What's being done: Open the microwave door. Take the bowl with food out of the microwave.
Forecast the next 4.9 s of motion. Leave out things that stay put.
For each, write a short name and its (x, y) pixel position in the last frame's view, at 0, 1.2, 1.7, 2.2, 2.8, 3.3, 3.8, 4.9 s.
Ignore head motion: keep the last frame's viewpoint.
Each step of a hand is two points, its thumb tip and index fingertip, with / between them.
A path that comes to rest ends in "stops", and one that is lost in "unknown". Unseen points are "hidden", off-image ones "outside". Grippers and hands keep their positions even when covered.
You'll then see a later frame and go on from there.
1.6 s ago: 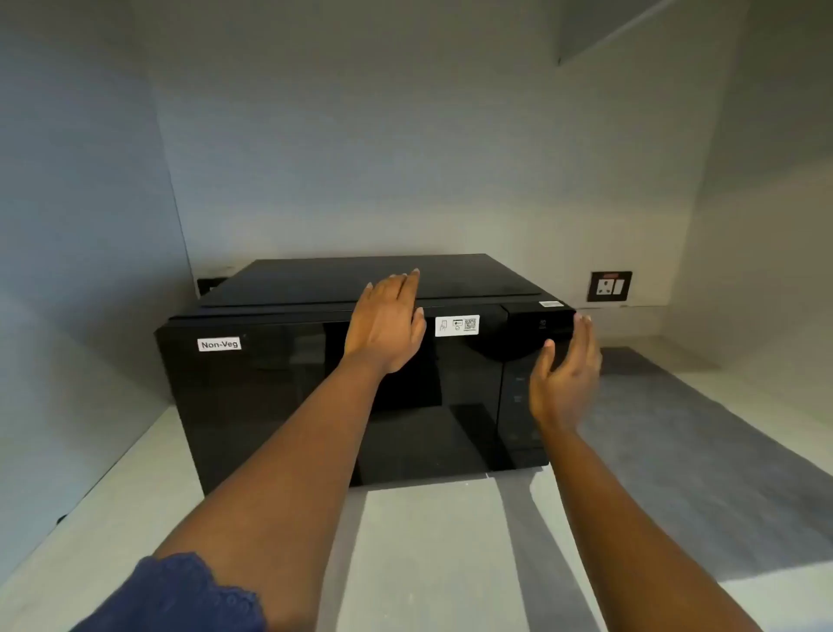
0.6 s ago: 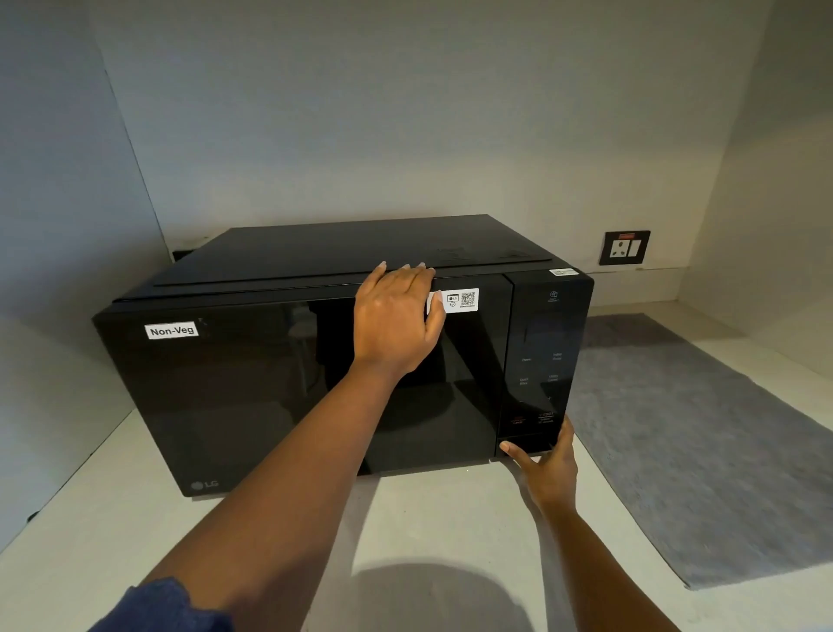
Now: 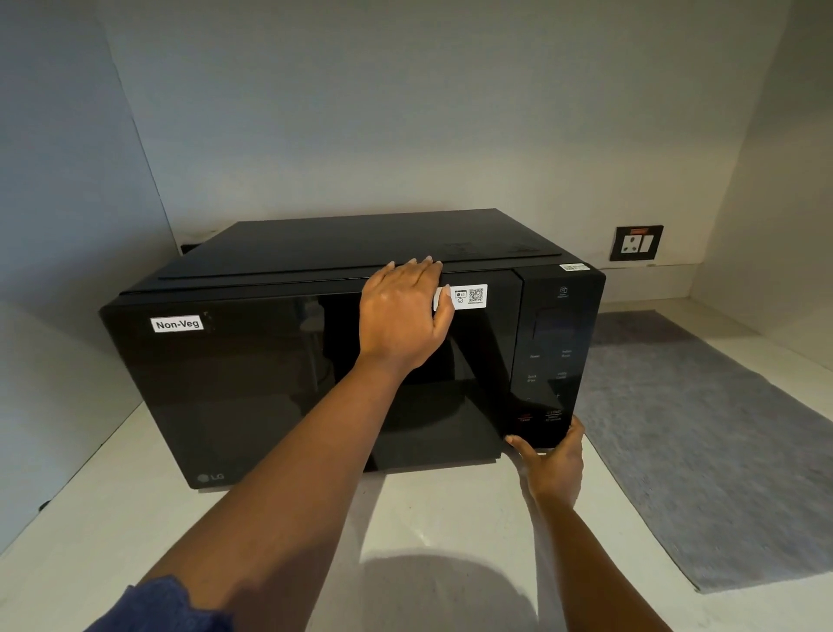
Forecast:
black microwave door: (323, 381) (321, 389) (327, 405) (351, 466) outside outside outside (74, 477)
left hand: (444, 288)/(433, 267) (447, 307)/(429, 261) (422, 273)/(410, 293) (343, 323)/(295, 302) (193, 404)/(138, 375) (56, 445)/(55, 372) (49, 403)/(15, 388) (287, 367)/(296, 367)
right hand: (505, 434)/(558, 415) (474, 296)/(479, 268) (483, 309)/(474, 278) (466, 370)/(435, 352) outside/(103, 591) outside outside (377, 360)/(373, 352)

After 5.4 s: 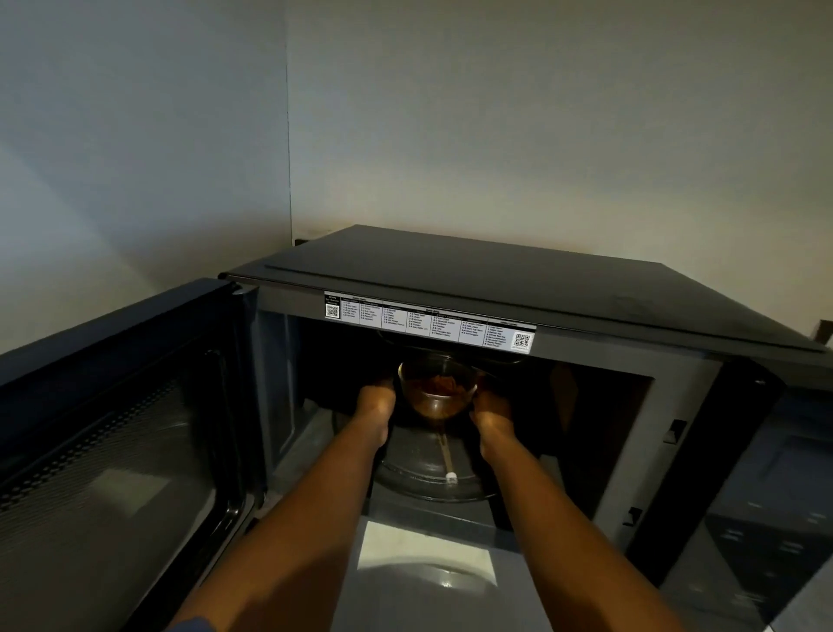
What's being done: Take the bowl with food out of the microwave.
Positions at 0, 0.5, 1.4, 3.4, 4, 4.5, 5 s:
glass bowl of orange food: (437, 387) (434, 392) (462, 486) outside outside outside outside
left hand: (395, 373)/(396, 378) (404, 381)/(407, 375) (398, 461)/(399, 441) outside outside outside outside
right hand: (477, 380)/(466, 383) (459, 395)/(455, 391) (513, 450)/(497, 440) outside outside outside outside

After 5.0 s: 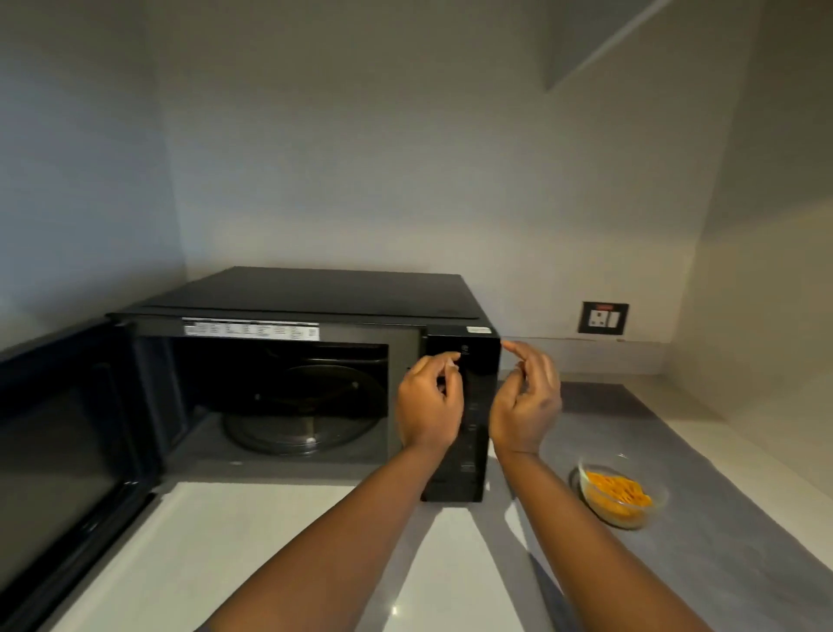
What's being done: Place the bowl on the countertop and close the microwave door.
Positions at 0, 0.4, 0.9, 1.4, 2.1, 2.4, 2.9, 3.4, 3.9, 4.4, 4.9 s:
black microwave door: (62, 463) (62, 463) (62, 463) outside outside (74, 577) (207, 481) (238, 441) (253, 420) (253, 414) (256, 413)
left hand: (445, 363)/(455, 354) (262, 305)/(280, 296) outside outside outside (14, 379)/(79, 371) (139, 357)/(184, 340) (224, 366)/(221, 318) (258, 366)/(242, 295) (271, 363)/(253, 310) (271, 359)/(249, 310)
right hand: (522, 368)/(505, 342) (364, 337)/(342, 310) (7, 389)/outside outside outside (7, 438)/(20, 441) (235, 416)/(228, 380) (325, 373)/(327, 318) (343, 369)/(369, 313) (348, 363)/(370, 314) (348, 359)/(372, 317)

